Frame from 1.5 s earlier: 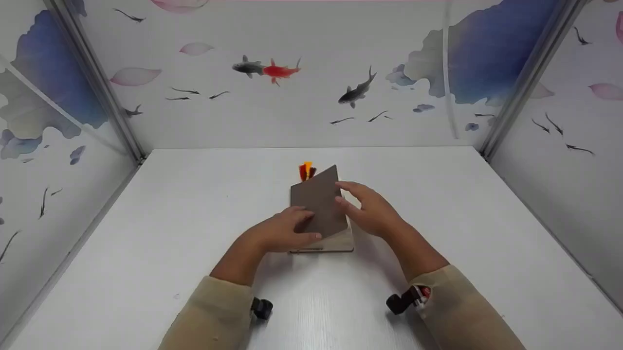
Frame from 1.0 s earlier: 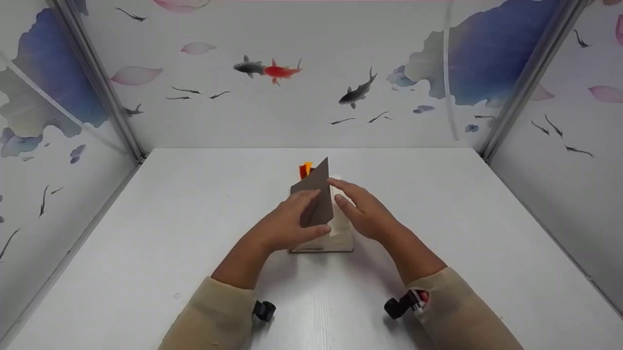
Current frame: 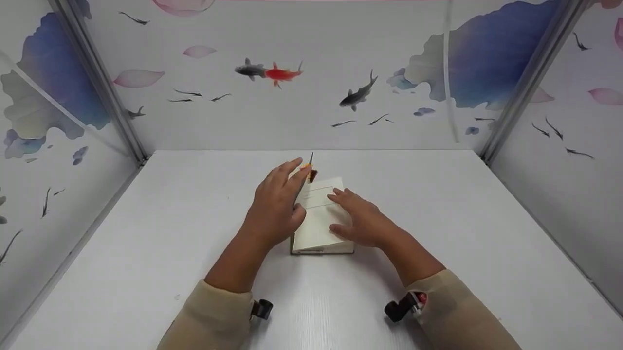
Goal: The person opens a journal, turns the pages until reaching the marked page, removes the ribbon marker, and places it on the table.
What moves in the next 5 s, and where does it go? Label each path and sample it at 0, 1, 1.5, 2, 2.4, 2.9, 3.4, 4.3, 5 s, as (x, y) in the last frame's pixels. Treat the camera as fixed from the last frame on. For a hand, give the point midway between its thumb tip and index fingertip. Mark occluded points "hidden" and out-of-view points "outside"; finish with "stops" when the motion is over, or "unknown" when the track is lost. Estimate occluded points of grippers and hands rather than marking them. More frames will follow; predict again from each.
brown hardcover journal: (317, 216) (304, 215) (298, 217) (296, 218) stops
left hand: (308, 185) (285, 197) (282, 212) (282, 225) (280, 229) (287, 226) stops

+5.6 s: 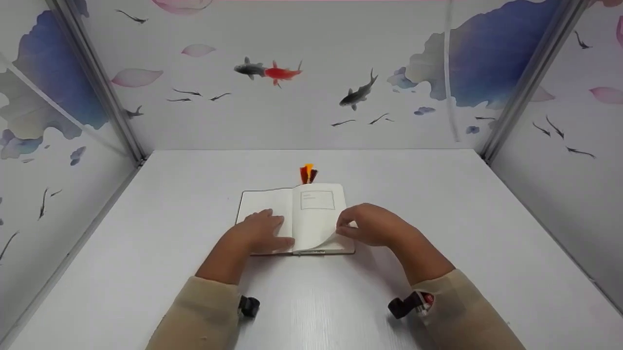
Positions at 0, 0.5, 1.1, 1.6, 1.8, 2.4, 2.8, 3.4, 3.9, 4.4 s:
left hand: (292, 230) (296, 228) (300, 230) (301, 226) (301, 224) (300, 207) (300, 200) (297, 198) (292, 206) (292, 215)
right hand: (344, 235) (337, 223) (329, 217) (331, 209) (332, 209) (341, 207) (338, 222) (338, 228) stops

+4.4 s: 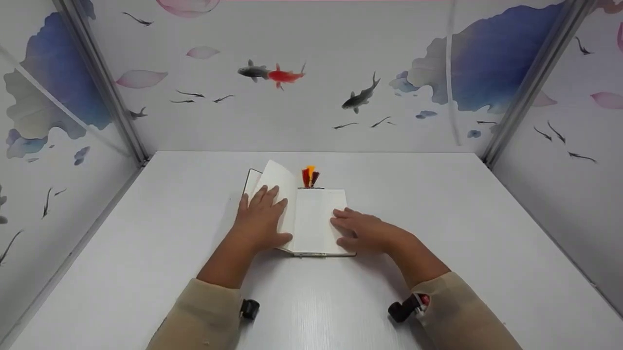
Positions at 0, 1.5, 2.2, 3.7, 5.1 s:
left hand: (294, 217) (291, 233) (291, 233) (299, 234) (302, 210)
right hand: (339, 231) (336, 242) (337, 246) (334, 222) (336, 208)

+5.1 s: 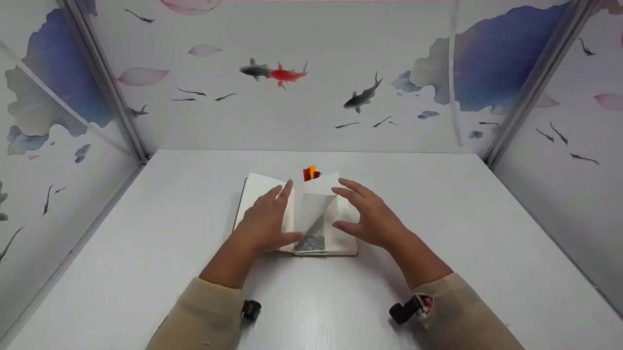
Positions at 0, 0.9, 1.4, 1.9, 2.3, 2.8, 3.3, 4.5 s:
pale green bookmark with red tassel: (311, 233) (311, 233) (311, 233) (311, 233) (311, 233) (311, 233) (299, 221) (325, 225)
left hand: (303, 209) (303, 210) (295, 214) (292, 228) (293, 235) stops
right hand: (337, 208) (339, 231) (340, 232) (339, 232) (339, 232) (339, 231) (312, 220) (325, 220)

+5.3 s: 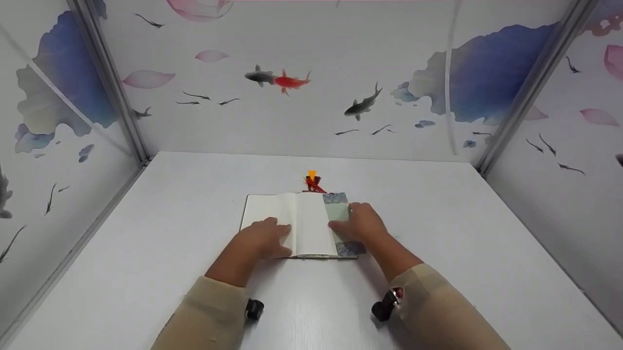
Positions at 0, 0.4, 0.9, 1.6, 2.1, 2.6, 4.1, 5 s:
pale green bookmark with red tassel: (343, 224) (343, 224) (352, 218) (372, 218) (374, 221) (375, 220) (373, 214) (373, 214)
right hand: (345, 216) (355, 215) (367, 208) (387, 208) (389, 208) (374, 206) (340, 241) (341, 249)

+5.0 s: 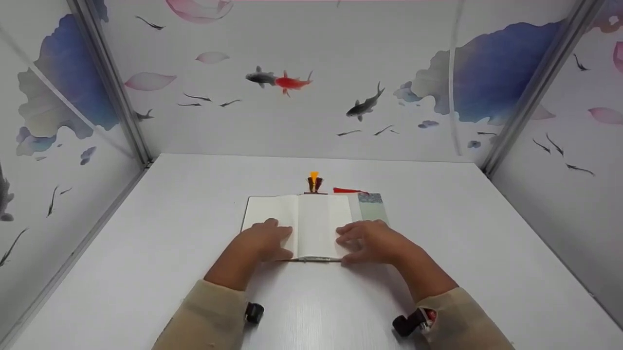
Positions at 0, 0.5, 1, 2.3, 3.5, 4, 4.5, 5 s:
left hand: (295, 242) (297, 241) (302, 240) (312, 237) (315, 205) (311, 215) (302, 226) (300, 236)
right hand: (343, 252) (345, 247) (347, 241) (342, 227) (343, 235) (344, 240) unknown

